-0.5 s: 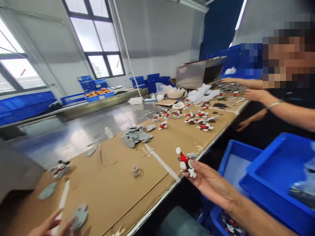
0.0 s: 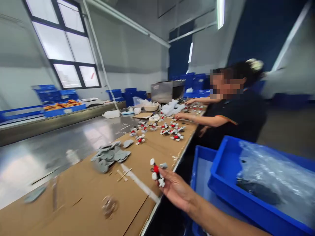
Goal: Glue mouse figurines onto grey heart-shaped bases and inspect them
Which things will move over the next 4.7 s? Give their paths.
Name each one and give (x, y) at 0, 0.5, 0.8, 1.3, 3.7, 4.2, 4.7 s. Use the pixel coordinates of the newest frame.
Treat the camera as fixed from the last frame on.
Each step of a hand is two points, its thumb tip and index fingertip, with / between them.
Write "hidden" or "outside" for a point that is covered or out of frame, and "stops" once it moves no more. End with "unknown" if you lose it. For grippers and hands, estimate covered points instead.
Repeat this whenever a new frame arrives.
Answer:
grey heart-shaped base: hidden (74, 233) (83, 211) (104, 195) hidden (106, 203) (94, 201)
right hand: (161, 168)/(157, 169) (155, 170)/(155, 169) stops

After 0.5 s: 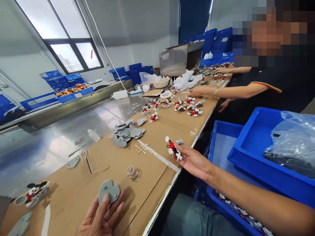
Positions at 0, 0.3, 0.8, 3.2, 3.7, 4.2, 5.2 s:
grey heart-shaped base: (109, 193) (112, 178) (127, 167) hidden (130, 173) (120, 171) (116, 206)
left hand: (108, 196)/(108, 195) (111, 180)/(105, 177) (121, 177)/(123, 163) unknown

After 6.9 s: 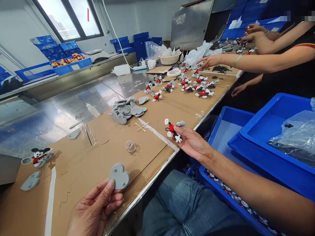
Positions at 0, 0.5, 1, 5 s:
grey heart-shaped base: (119, 177) (76, 171) hidden (68, 172)
left hand: (114, 185)/(113, 182) (74, 176)/(74, 176) unknown

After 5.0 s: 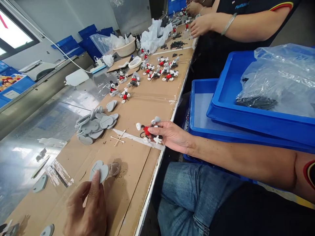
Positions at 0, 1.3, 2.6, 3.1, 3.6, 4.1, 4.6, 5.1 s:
mouse figurine with red shirt: (148, 132) (146, 137) (132, 180) (112, 205) (106, 212) (96, 221) (101, 206) (108, 203)
grey heart-shaped base: (99, 172) (107, 217) hidden (121, 209) stops
left hand: (97, 182)/(90, 174) outside unknown
right hand: (148, 129)/(147, 129) (145, 136)/(146, 132) (126, 184)/(130, 171) (104, 223)/(113, 196) (103, 229)/(105, 207) outside/(95, 207) (91, 227)/(101, 191) (99, 223)/(106, 193)

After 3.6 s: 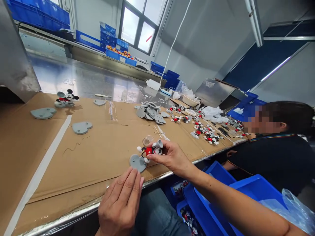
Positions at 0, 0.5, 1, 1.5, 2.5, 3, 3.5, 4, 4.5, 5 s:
mouse figurine with red shirt: (150, 151) (160, 147) (170, 144) (171, 147) (144, 150) (145, 150) (145, 150) (148, 148) (147, 149) (146, 149)
left hand: (137, 181)/(142, 174) (125, 177)/(136, 165) (149, 163)/(128, 154) (133, 163)/(129, 145) (123, 173)/(119, 164) (132, 170)/(122, 159) (133, 170)/(123, 153) stops
right hand: (146, 156)/(146, 149) (156, 149)/(156, 142) (169, 145)/(167, 140) (168, 149)/(166, 143) (141, 154)/(140, 149) (143, 155)/(143, 149) (143, 156)/(142, 150) (145, 155)/(146, 146) (145, 156)/(145, 147) (144, 156)/(143, 147)

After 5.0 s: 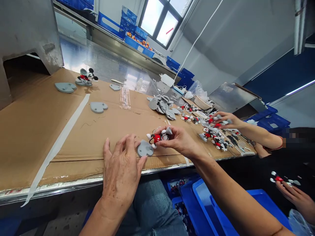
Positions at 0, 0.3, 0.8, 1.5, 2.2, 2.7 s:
mouse figurine with red shirt: (158, 138) (156, 138) (154, 140) (153, 140) (153, 142) (152, 143)
left hand: (141, 154)/(137, 137) (141, 153)/(137, 137) (140, 154)/(136, 136) (146, 141)/(144, 139) (145, 148)/(138, 144) (142, 150)/(139, 147)
right hand: (156, 144)/(155, 135) (155, 144)/(155, 138) (152, 145)/(152, 140) (153, 144)/(153, 141) (155, 142)/(155, 143) (154, 141)/(153, 145)

